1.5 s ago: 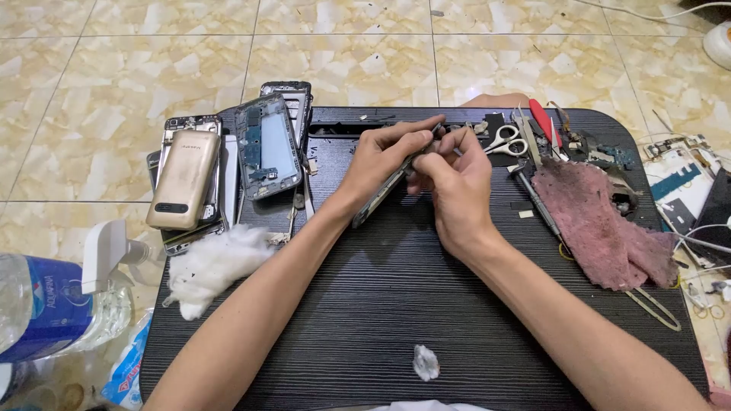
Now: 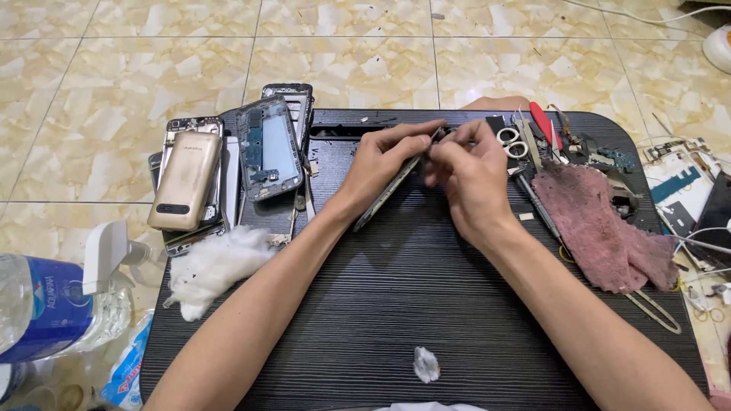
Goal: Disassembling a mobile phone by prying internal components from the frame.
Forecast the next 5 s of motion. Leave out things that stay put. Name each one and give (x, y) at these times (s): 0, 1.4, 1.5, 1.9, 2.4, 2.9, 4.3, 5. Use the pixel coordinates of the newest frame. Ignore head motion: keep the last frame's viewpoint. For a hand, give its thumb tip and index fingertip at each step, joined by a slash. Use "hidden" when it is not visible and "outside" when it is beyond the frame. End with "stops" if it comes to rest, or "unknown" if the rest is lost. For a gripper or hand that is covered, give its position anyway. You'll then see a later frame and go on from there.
left hand: (431, 142)/(441, 121) (418, 167)/(446, 117) (419, 166)/(446, 115) (420, 169)/(449, 119) (415, 167)/(445, 117) (417, 169)/(445, 121) (407, 160)/(439, 113) (409, 163)/(440, 117)
right hand: (434, 149)/(459, 139) (436, 147)/(458, 142) (425, 157)/(447, 150) (433, 152)/(457, 148) (431, 152)/(454, 146) (436, 148)/(460, 141) (425, 157)/(424, 146) (433, 140)/(427, 136)

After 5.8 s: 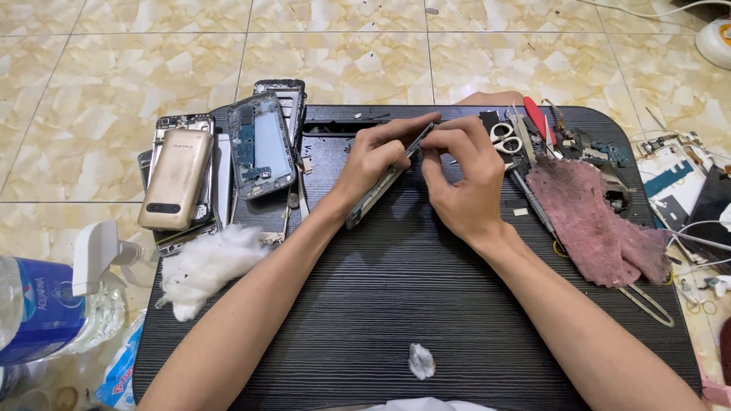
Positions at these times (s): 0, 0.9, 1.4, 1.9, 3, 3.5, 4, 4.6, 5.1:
right hand: (429, 142)/(420, 142) (426, 150)/(417, 151) (424, 152)/(416, 151) (433, 144)/(425, 143) (421, 155)/(413, 154) (426, 152)/(418, 151) (428, 149)/(420, 148) (417, 157)/(409, 155) (417, 155)/(409, 154)

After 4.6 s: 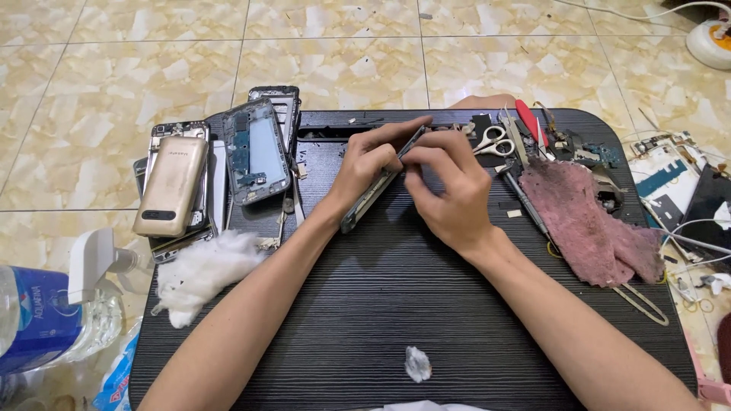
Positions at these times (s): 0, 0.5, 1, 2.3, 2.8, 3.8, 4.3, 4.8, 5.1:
partly disassembled dark phone frame: (384, 179) (384, 180) (389, 171) (402, 150) (400, 150) (402, 150) stops
left hand: (398, 163)/(428, 113) (397, 162)/(426, 115) (403, 162)/(428, 109) (373, 179)/(404, 140) (372, 177)/(405, 139) stops
right hand: (410, 159)/(402, 157) (410, 156)/(402, 156) (423, 144)/(414, 144) (435, 141)/(426, 138) (431, 140)/(420, 140) (425, 145)/(412, 145) (422, 147)/(412, 146) (416, 149)/(406, 148) (419, 147)/(406, 146)

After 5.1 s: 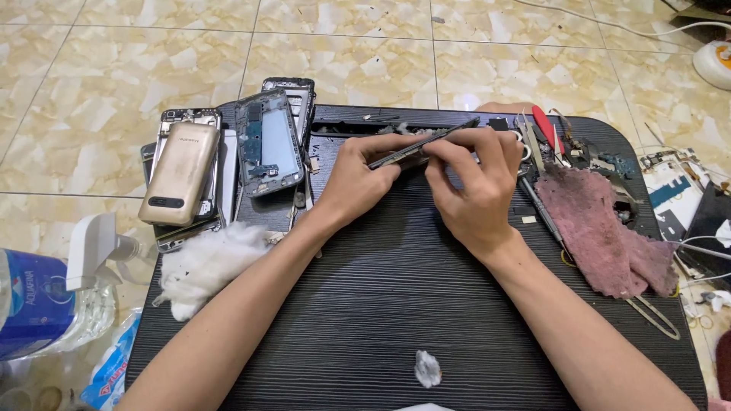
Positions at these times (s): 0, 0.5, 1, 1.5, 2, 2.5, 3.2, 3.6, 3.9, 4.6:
right hand: (437, 145)/(425, 144) (440, 144)/(428, 141) (428, 149)/(422, 145) (430, 154)/(431, 148) (426, 148)/(425, 157) stops

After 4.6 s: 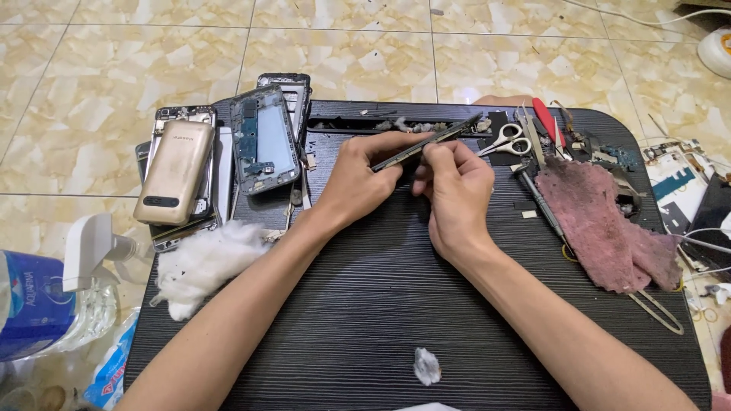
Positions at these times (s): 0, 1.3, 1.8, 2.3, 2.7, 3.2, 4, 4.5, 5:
right hand: (427, 149)/(424, 158) (430, 149)/(426, 158) (430, 145)/(426, 154) (426, 144)/(421, 154) (421, 145)/(418, 155) (420, 143)/(417, 154) (413, 149)/(407, 161) (413, 153)/(406, 164) (406, 159)/(400, 168)

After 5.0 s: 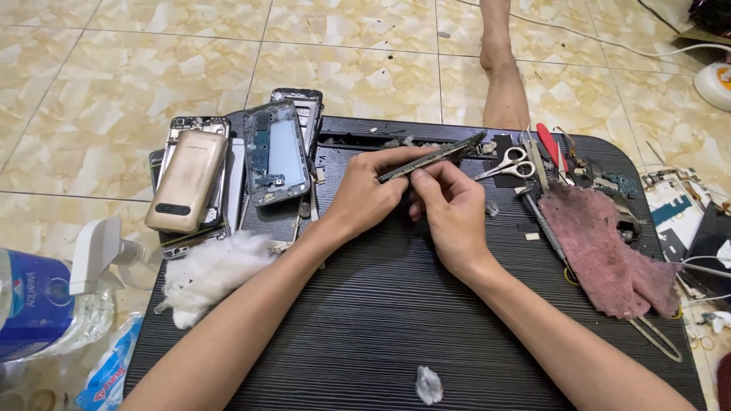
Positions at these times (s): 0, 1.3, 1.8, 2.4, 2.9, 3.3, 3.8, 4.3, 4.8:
right hand: (417, 174)/(410, 182) (415, 178)/(409, 186) (412, 178)/(406, 187) (411, 179)/(404, 187) (414, 177)/(406, 188) (418, 176)/(409, 182) (425, 173)/(421, 173) (410, 175)/(415, 163) (427, 168)/(423, 159)

